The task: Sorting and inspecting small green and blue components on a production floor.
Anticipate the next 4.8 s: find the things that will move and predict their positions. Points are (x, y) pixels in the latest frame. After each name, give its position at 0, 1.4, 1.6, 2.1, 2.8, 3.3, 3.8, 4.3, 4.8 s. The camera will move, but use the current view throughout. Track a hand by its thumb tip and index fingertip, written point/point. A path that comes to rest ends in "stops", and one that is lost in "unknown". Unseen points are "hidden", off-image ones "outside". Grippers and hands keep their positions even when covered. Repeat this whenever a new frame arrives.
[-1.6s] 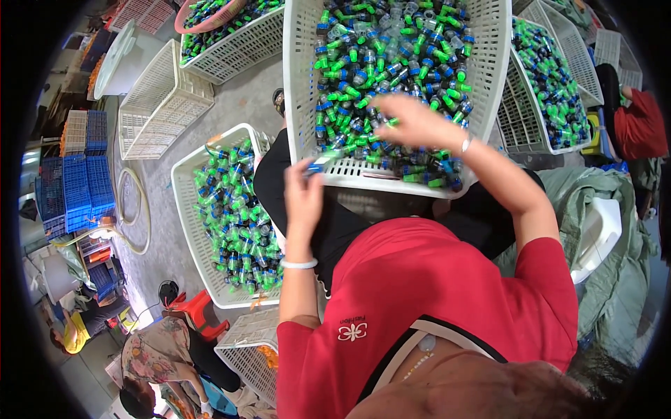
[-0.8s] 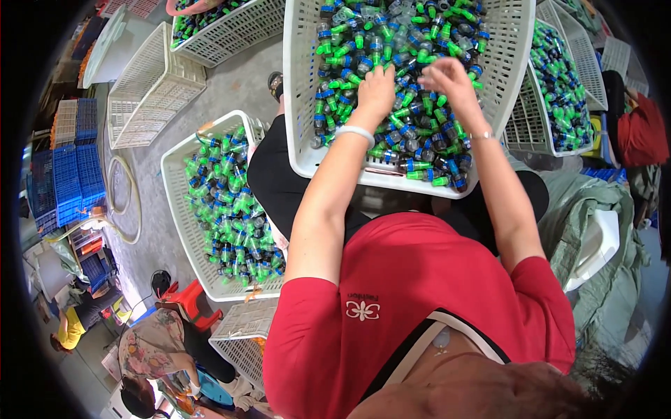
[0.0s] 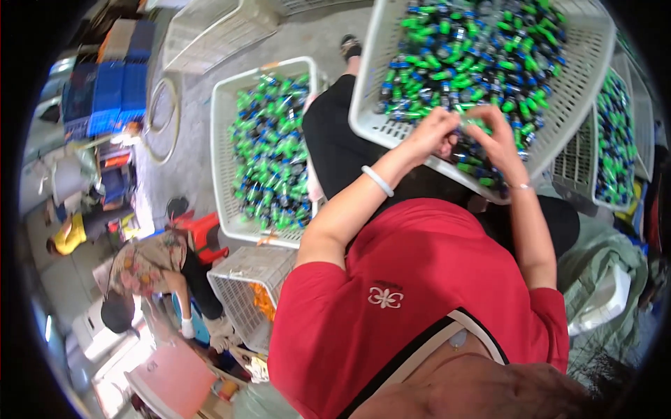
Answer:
small green and blue component: (457, 125) (332, 104) (393, 122) (401, 133) hidden hidden hidden hidden hidden
small green and blue component: hidden hidden hidden hidden hidden hidden (418, 87) (436, 122) (450, 151)
small clear plastic cap: hidden hidden hidden hidden hidden hidden (476, 54) (467, 130) (457, 152)
left hand: (455, 115)/(454, 123) (309, 98)/(315, 100) (381, 112)/(386, 115) (385, 127)/(390, 125) (406, 96)/(412, 88) (400, 84)/(403, 76) (433, 103)/(426, 91) (434, 137)/(433, 115) (437, 147)/(433, 138)
right hand: (471, 127)/(472, 113) (430, 135)/(431, 109) (402, 136)/(401, 102) (409, 152)/(410, 125) (466, 35)/(474, 20) (484, 32)/(485, 20) (472, 62)/(477, 45) (472, 123)/(471, 118) (452, 166)/(457, 145)

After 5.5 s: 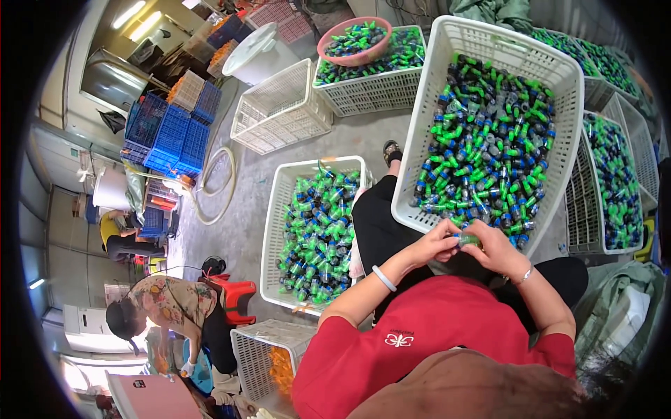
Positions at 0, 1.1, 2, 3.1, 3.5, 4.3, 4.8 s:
white perforated crate of components: (490, 138) (487, 142) (474, 124) (485, 131) (474, 122) (491, 147) (485, 135)
left hand: (457, 241)/(457, 233) (411, 153)/(399, 139) (394, 148)/(382, 142) (398, 157)/(401, 149) (391, 143)/(381, 132) (405, 154)/(394, 149) (412, 156)/(409, 140)
right hand: (467, 243)/(471, 231) (574, 350)/(579, 349) outside outside outside (581, 405)/(589, 398) (538, 296)/(542, 297)

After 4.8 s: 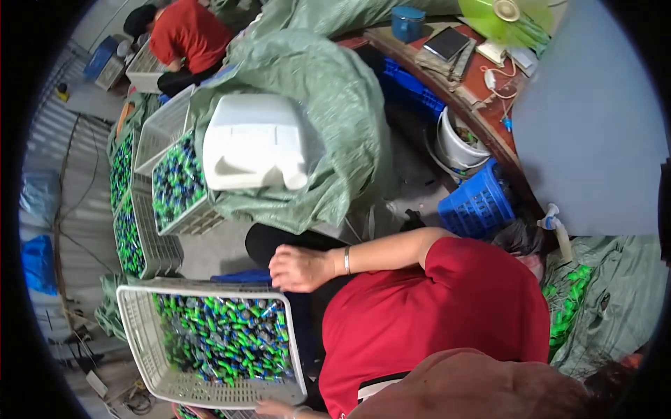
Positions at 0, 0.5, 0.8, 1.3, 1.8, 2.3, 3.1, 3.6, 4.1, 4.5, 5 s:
white perforated crate of components: (213, 341) (221, 338) (221, 338) (215, 341) (221, 341) (230, 344) (220, 344) (222, 344) (224, 343) (211, 344) (210, 347)
right hand: (283, 286)/(282, 280) (288, 286)/(288, 283) (289, 287)/(288, 284) (287, 293)/(292, 288) (252, 288)/(249, 276) (251, 284)/(249, 272) (173, 275)/(168, 261) (165, 275)/(161, 265) (158, 262)/(150, 251) (134, 321)/(126, 321) (129, 337)/(130, 334)

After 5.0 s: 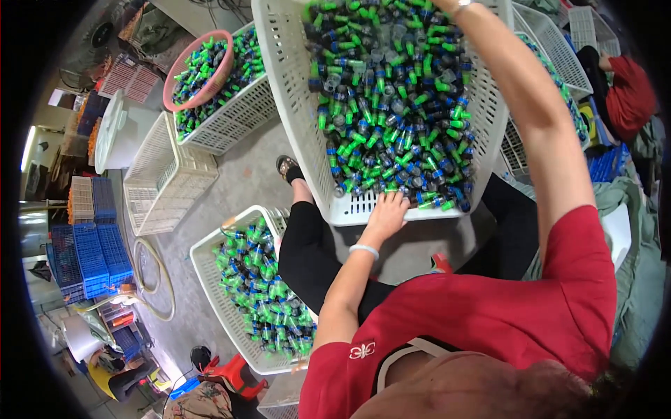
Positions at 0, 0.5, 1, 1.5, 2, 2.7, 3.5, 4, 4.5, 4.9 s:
white perforated crate of components: (390, 103) (398, 117) (402, 122) (404, 133) (390, 146) (381, 125) (403, 108) (397, 107) stops
white cut-open jug scoop: (619, 236) (619, 236) (619, 236) (619, 236) (619, 236) (619, 236) (625, 235) (638, 294) (612, 267) (609, 247)
green woven sack of clear caps: (627, 246) (627, 246) (627, 246) (627, 246) (627, 246) (627, 246) (627, 246) (620, 269) (613, 267) (615, 261)
left hand: (405, 225)/(406, 208) (405, 225)/(407, 209) (409, 224)/(408, 208) (409, 226)/(406, 213) (405, 219)/(404, 207) (407, 227)/(407, 216) (462, 233)/(459, 222) (586, 208)/(576, 190) (583, 219)/(584, 218) (587, 202)/(579, 183)
right hand: outside outside (398, 48)/(410, 35) (380, 80)/(386, 64) (375, 123)/(381, 97) (511, 252)/(509, 247) (604, 250)/(620, 237) unknown

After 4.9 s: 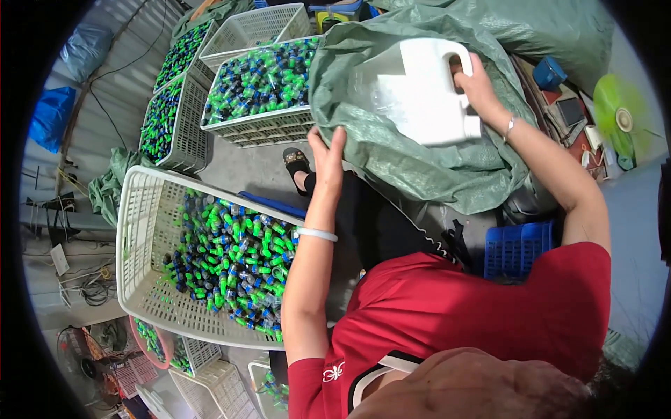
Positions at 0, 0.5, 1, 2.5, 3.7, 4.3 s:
white cut-open jug scoop: (425, 92) (419, 91) (422, 90) (503, 36) (175, 235) (223, 217)
green woven sack of clear caps: (419, 113) (420, 113) (431, 119) (429, 100) stops
left hand: (341, 132)/(330, 123) (335, 113)/(347, 115) (363, 127)/(360, 120) (317, 152)/(289, 140) (280, 261)/(274, 256) (267, 273)/(277, 223)
right hand: (459, 76)/(459, 66) (453, 83)/(448, 77) (456, 88)/(446, 84) (554, 67)/(542, 65) (131, 222)/(120, 216) (276, 217)/(269, 207)

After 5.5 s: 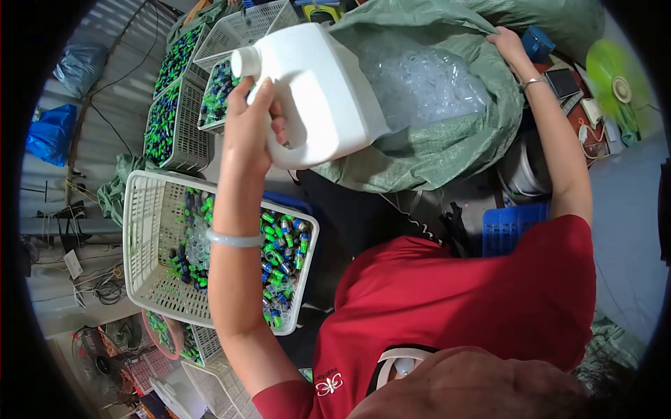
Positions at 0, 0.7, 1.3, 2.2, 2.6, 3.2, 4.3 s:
white cut-open jug scoop: (315, 96) (321, 142) (329, 106) (327, 115) (330, 113) (329, 117) (347, 113)
green woven sack of clear caps: (419, 96) (409, 130) (427, 104) (409, 93) (409, 93) (409, 93) (418, 98)
left hand: (271, 81)/(270, 78) (266, 147)/(267, 146) (290, 95)/(286, 102) (290, 113)/(290, 117) (294, 109)/(292, 115) (287, 115)/(302, 132) (285, 144)/(304, 147)
right hand: (485, 36)/(488, 29) (469, 45)/(457, 38) (467, 60)/(465, 54) (371, 70)/(372, 72) (417, 32)/(410, 20) (388, 56)/(390, 48) (411, 34)/(401, 24)

